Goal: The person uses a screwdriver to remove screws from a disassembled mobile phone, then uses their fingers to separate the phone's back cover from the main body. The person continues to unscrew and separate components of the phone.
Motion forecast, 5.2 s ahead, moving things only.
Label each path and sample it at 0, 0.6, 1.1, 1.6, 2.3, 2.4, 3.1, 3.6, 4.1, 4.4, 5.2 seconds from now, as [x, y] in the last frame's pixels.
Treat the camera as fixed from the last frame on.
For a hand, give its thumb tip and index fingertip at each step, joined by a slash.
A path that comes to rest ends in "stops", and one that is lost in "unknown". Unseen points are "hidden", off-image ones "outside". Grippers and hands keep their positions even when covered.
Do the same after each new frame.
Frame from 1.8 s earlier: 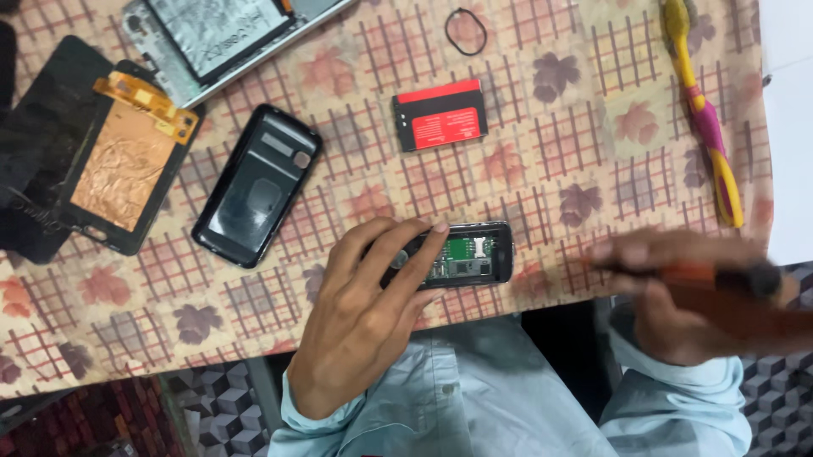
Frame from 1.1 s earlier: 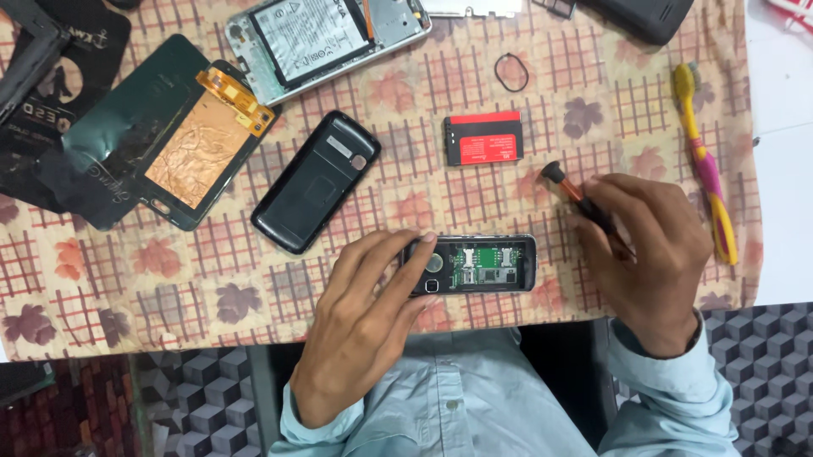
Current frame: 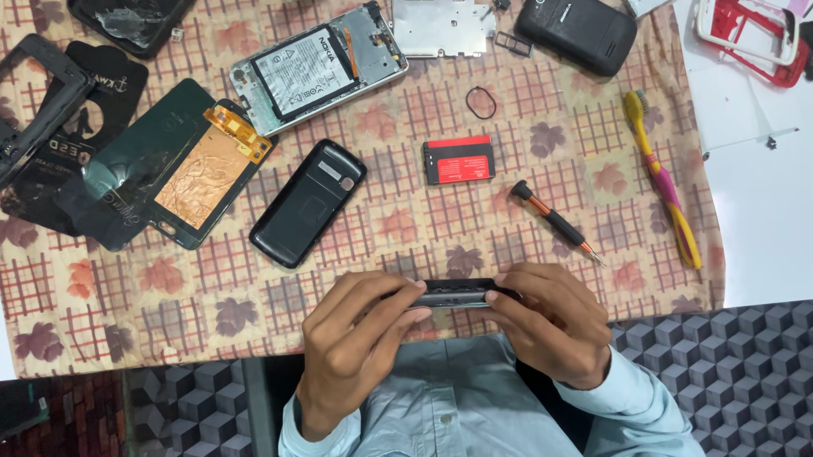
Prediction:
black phone body with exposed green circuit board: [451, 293] [452, 287] [445, 287] [426, 287] [413, 293] [412, 296] [424, 306] [423, 335] [408, 308] [399, 292] [396, 290]
left hand: [418, 312]/[417, 286] [415, 302]/[406, 292] [420, 300]/[411, 285] [415, 304]/[400, 300] [386, 309]/[389, 300] [384, 311]/[388, 302] [402, 320]/[376, 300] [375, 339]/[376, 322] [352, 337]/[349, 310] [395, 363]/[361, 305] [295, 288]/[259, 240]
right hand: [486, 305]/[494, 289] [501, 288]/[530, 282] [455, 296]/[480, 283] [444, 289]/[454, 281] [436, 300]/[443, 278] [436, 302]/[434, 277] [441, 299]/[448, 281] [449, 309]/[434, 302] [449, 285]/[435, 267] [445, 283]/[424, 262] [526, 230]/[519, 209]

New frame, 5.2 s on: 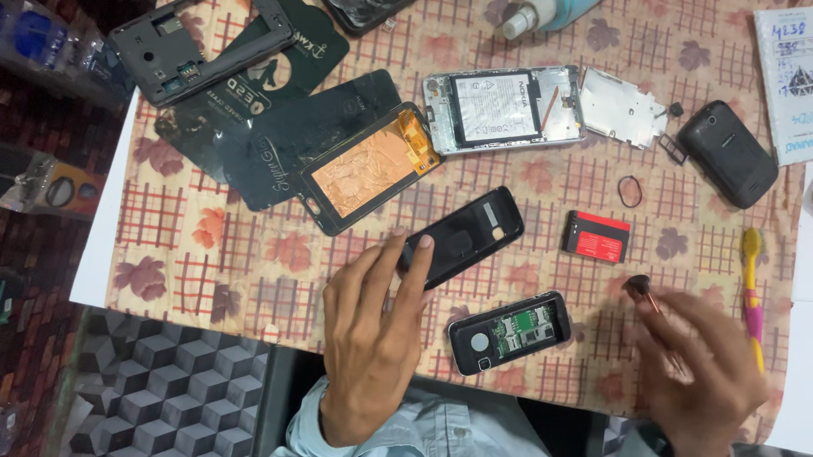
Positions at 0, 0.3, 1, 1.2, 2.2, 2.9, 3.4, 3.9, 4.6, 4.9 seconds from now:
orange and black screwdriver: [662, 324] [647, 313] [567, 256] [521, 220] [534, 225] [547, 240] [545, 241] [570, 281] [567, 295] [564, 297]
left hand: [412, 295]/[422, 240] [424, 300]/[430, 244] [435, 301]/[425, 242] [426, 301]/[421, 244] [436, 300]/[419, 247] [495, 311]/[489, 294] [484, 311]/[486, 301] [478, 305]/[480, 299] stops
right hand: [633, 321]/[644, 302] [656, 315]/[672, 286] [602, 260]/[628, 220] [536, 218]/[562, 174] [559, 215]/[591, 176] [598, 221]/[623, 182] [594, 221]/[624, 186] [617, 270]/[676, 245] [605, 286]/[654, 241] [605, 295]/[671, 258]

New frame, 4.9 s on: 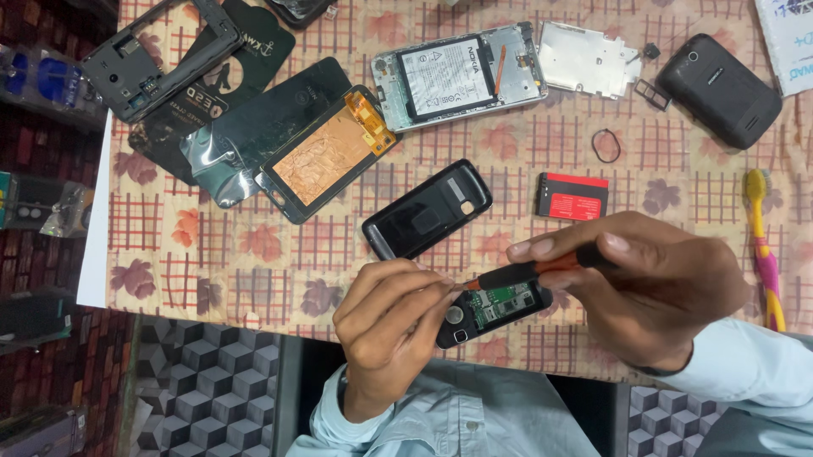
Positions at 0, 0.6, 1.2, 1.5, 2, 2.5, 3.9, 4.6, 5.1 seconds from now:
orange and black screwdriver: [528, 270] [520, 276] [520, 264] [513, 264] [629, 259] [658, 307] [599, 371] [608, 327] [607, 341]
left hand: [447, 290]/[444, 283] [449, 283]/[445, 275] [453, 285]/[449, 278] [455, 284]/[451, 271] [518, 348]/[485, 279] [507, 334]/[500, 277] stops
right hand: [563, 263]/[597, 214] [543, 285]/[584, 237] [504, 291]/[580, 239] [506, 285]/[571, 234] [609, 281]/[744, 228] [641, 313]/[721, 258] [627, 402]/[586, 337] [587, 352]/[651, 326] [572, 328]/[607, 327]

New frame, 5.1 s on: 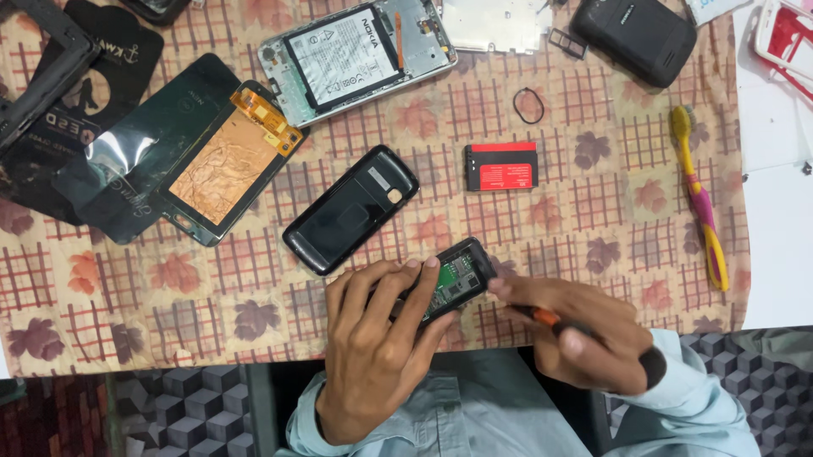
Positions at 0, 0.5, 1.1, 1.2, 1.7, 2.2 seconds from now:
right hand: [510, 300]/[530, 310] [501, 313]/[555, 348] [513, 297]/[556, 309] [484, 306]/[512, 320] [514, 317]/[554, 314] [512, 298]/[567, 301]

